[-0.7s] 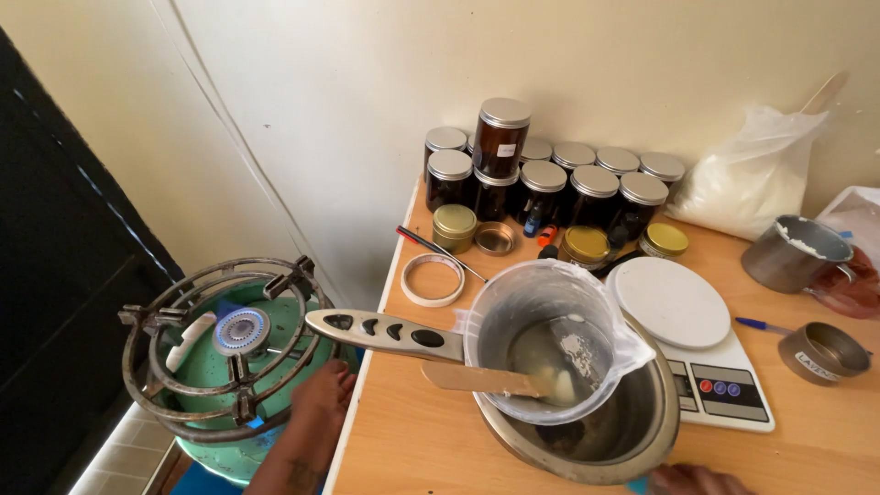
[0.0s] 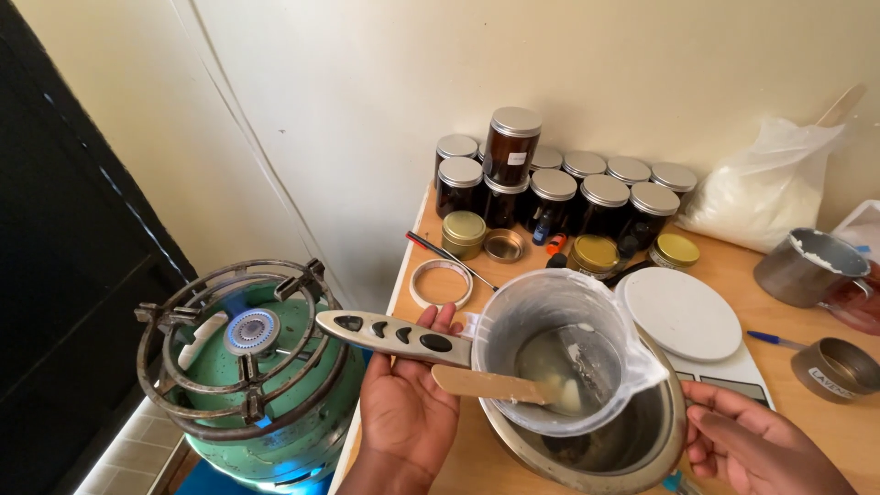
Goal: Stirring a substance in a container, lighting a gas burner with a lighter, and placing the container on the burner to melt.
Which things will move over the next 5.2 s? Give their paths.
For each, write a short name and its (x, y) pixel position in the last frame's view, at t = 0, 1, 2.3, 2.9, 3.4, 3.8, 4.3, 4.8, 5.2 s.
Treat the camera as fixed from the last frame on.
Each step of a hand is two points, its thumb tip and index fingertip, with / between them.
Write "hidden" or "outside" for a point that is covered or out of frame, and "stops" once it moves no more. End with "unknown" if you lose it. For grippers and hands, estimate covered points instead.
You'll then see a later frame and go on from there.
steel saucepan with long handle: (588, 412) (396, 328) (234, 300) (221, 288) (225, 286) (225, 285) (226, 286) (221, 289) (218, 288)
clear plastic measuring jug: (561, 352) (363, 287) (208, 276) (194, 277) (197, 275) (200, 275) (198, 272) (193, 279) (188, 275)
wooden stirring stick: (495, 386) (277, 332) (149, 331) (119, 327) (127, 325) (145, 324) (128, 321) stops
left hand: (392, 334)/(433, 312) (123, 333)/(224, 287) outside/(69, 326) outside/(64, 321) outside/(60, 318) outside/(70, 319) outside/(69, 312) outside/(56, 318) outside/(57, 318)
right hand: (695, 414)/(671, 391) (487, 310)/(474, 291) (312, 260)/(305, 256) (298, 259)/(288, 251) (298, 258)/(284, 249) (303, 260)/(286, 253) (300, 256)/(286, 251) (296, 261)/(276, 257) (296, 260)/(277, 253)

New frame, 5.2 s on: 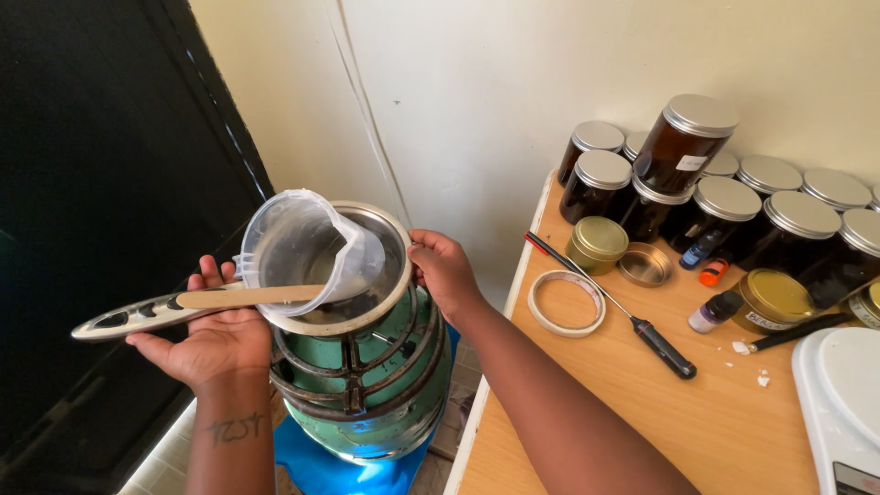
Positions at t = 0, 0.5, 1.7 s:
left hand: (127, 337)/(194, 284) (137, 332)/(193, 282) (175, 297)/(182, 289)

